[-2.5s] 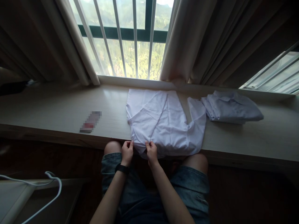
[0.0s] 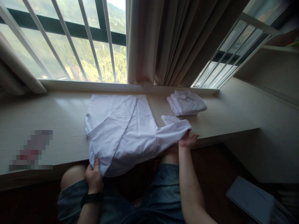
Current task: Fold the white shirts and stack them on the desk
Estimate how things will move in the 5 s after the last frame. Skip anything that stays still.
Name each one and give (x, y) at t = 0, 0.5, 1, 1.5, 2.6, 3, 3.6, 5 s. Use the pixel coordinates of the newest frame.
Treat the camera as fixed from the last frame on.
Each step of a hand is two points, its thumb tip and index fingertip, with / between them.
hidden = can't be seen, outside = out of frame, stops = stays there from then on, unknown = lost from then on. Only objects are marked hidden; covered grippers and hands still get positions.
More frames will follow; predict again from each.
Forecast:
right hand: (200, 132)/(189, 128) (218, 136)/(221, 134) (234, 134)/(242, 126) (175, 170)/(172, 157) (149, 168)/(148, 164) (151, 170)/(150, 168) (150, 172)/(151, 174) (152, 170)/(148, 173)

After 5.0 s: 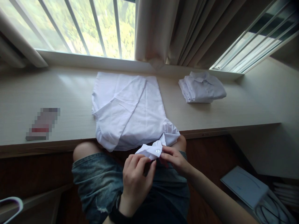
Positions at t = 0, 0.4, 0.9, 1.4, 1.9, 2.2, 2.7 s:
left hand: (151, 161)/(151, 160) (152, 160)/(150, 151) (152, 167)/(150, 168) (146, 171)/(147, 179) (145, 162)/(141, 166) (153, 161)/(148, 155) (148, 155)/(147, 153)
right hand: (159, 155)/(154, 156) (158, 165)/(152, 164) (160, 164)/(151, 161) (157, 174)/(143, 167) (154, 157)/(153, 153) (153, 160)/(154, 154) (154, 152)/(157, 150)

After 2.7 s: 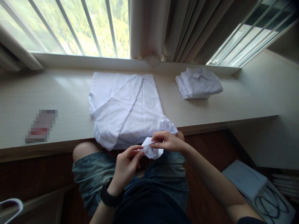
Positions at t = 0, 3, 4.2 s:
white long-sleeved shirt: (127, 112) (119, 110) (121, 107)
left hand: (145, 151)/(144, 150) (119, 111)/(120, 104) (119, 110)/(120, 101)
right hand: (151, 148)/(154, 146) (116, 2)/(121, 14) (140, 86)/(140, 85)

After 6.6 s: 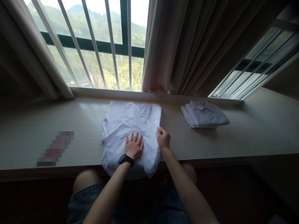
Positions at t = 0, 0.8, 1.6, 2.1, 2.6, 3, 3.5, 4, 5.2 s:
right hand: (158, 129)/(156, 129) (153, 163)/(155, 157) (153, 168)/(156, 165) (153, 176)/(154, 185) (147, 177)/(149, 180) (148, 174)/(152, 179) (154, 118)/(156, 117) unknown

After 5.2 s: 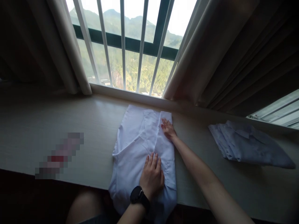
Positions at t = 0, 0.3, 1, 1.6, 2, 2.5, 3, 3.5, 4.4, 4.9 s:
white long-sleeved shirt: (144, 159) (144, 160) (160, 170) (152, 181) (165, 165) (168, 164) (169, 166) (169, 166) (164, 158) (157, 158)
left hand: (162, 172)/(162, 159) (154, 191)/(156, 176) outside/(125, 222) (104, 175)/(106, 173) (120, 127)/(116, 131) (128, 152)/(131, 143) (171, 168)/(174, 157) (162, 159)/(165, 150) (162, 159)/(166, 153) (161, 159)/(164, 151)
right hand: (161, 127)/(161, 121) (162, 137)/(161, 130) (182, 155)/(180, 146) (188, 173)/(194, 164) (193, 184)/(206, 180) (191, 184)/(188, 171) (189, 184)/(187, 170) (189, 140)/(187, 130) (218, 145)/(215, 144) (225, 179)/(221, 176)

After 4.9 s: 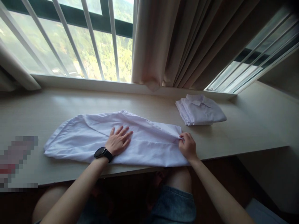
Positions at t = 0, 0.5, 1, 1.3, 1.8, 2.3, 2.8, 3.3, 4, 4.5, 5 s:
white long-sleeved shirt: (121, 139) (122, 141) (123, 144) (128, 145) (125, 145) (120, 144) (121, 144) (123, 147) (129, 146) (129, 147) (129, 150)
left hand: (130, 139)/(133, 132) (129, 138)/(127, 129) (121, 133)/(115, 127) (116, 134)/(114, 130) (99, 130)/(104, 124) (131, 142)/(132, 133) (129, 142)/(130, 134) (127, 143)/(126, 135) (95, 127)/(97, 128) (87, 133)/(92, 130) (83, 168)/(83, 156)

